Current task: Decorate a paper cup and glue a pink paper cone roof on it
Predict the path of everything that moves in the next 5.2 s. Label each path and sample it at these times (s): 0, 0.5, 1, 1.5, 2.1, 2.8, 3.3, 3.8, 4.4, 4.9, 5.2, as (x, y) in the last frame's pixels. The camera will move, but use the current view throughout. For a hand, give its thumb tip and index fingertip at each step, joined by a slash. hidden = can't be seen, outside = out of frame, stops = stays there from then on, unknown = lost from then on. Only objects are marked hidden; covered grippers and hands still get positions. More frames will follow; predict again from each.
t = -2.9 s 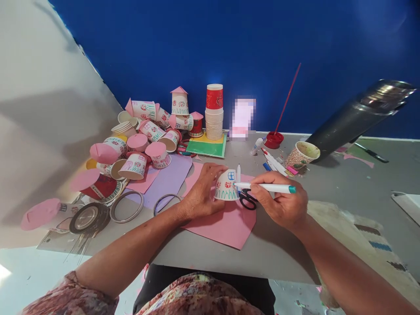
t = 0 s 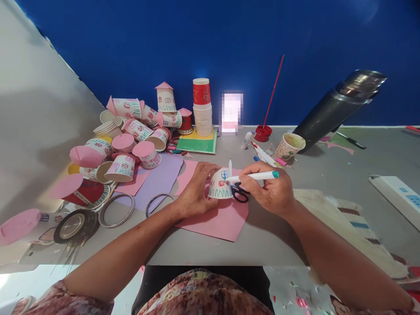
white marker with green end: (253, 177) (253, 178) (250, 181) (253, 179) (252, 180) (250, 182) (245, 184) (247, 181) stops
right hand: (242, 175)/(241, 181) (242, 177)/(240, 182) (240, 179)/(238, 186) (243, 178)/(242, 185) (242, 178)/(241, 184) (238, 182)/(238, 187) (236, 182)/(236, 188) (238, 179)/(236, 184) (239, 178)/(238, 183) (238, 180)/(238, 187) (240, 179)/(240, 186)

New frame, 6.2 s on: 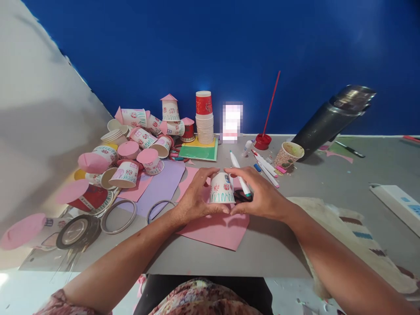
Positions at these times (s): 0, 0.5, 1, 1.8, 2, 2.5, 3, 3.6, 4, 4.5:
white marker with green end: (240, 174) (253, 166) (260, 180) (259, 181) (258, 181) (257, 180) (254, 183) (253, 183) stops
left hand: (233, 213)/(220, 171) (221, 199)/(218, 170) (213, 198)/(219, 171) (213, 199)/(220, 173) (214, 200)/(220, 172) (213, 202)/(222, 173) (212, 202)/(223, 174) (215, 202)/(224, 176) stops
right hand: (227, 207)/(224, 172) (242, 183)/(238, 159) (246, 180)/(246, 183) (245, 180)/(244, 185) (245, 179)/(245, 184) (246, 178)/(245, 184) (243, 181)/(242, 187) (242, 181)/(241, 187) (241, 183)/(241, 188) (240, 185)/(241, 190)

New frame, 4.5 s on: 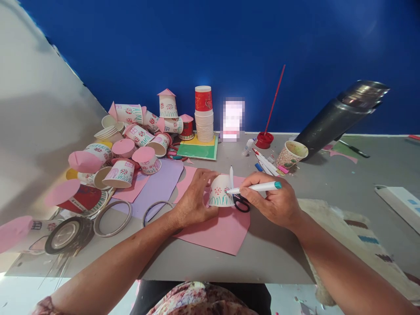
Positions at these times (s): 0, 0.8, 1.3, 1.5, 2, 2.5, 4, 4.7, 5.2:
white marker with green end: (255, 188) (260, 185) (259, 184) (260, 184) (260, 183) (260, 185) (265, 178) (254, 189) (252, 190)
left hand: (215, 204)/(224, 177) (213, 203)/(222, 177) (213, 204)/(221, 176) (213, 205)/(221, 176) (214, 205)/(223, 177) (214, 205)/(224, 178) (214, 204)/(224, 177) (227, 208)/(223, 178) (229, 208)/(224, 178)
right hand: (242, 187)/(242, 193) (247, 184)/(245, 191) (247, 183)/(247, 189) (248, 182)/(247, 189) (249, 182)/(247, 188) (246, 183)/(245, 190) (252, 177)/(250, 183) (242, 188)/(239, 193) (240, 189)/(238, 195)

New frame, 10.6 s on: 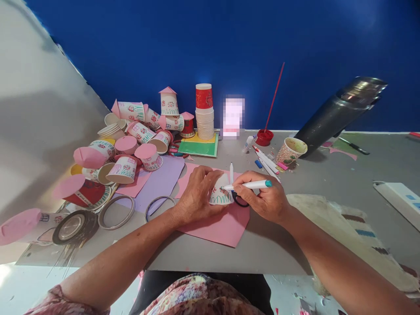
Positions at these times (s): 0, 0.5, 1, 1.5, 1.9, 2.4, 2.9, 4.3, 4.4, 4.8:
white paper cup with drawn flowers, grass and window: (220, 190) (221, 188) (221, 184) (228, 175) (218, 174) (220, 179) (222, 179) (223, 181) stops
white marker with green end: (247, 186) (258, 177) (259, 170) (248, 163) (262, 163) (262, 175) (258, 176) (259, 172) (258, 173) (256, 175)
left hand: (225, 203)/(225, 176) (227, 202)/(225, 174) (221, 198)/(220, 167) (225, 200)/(215, 157) (214, 191)/(213, 161) (214, 195)/(216, 165) (214, 195)/(217, 166) (212, 198)/(220, 167) stops
right hand: (236, 184)/(235, 191) (246, 176)/(243, 182) (245, 175)/(240, 164) (233, 195)/(234, 160) (247, 175)/(247, 157) (252, 174)/(246, 176) (249, 175)/(243, 177) (251, 171)/(244, 174) (250, 172)/(243, 174) (247, 174)/(242, 176)

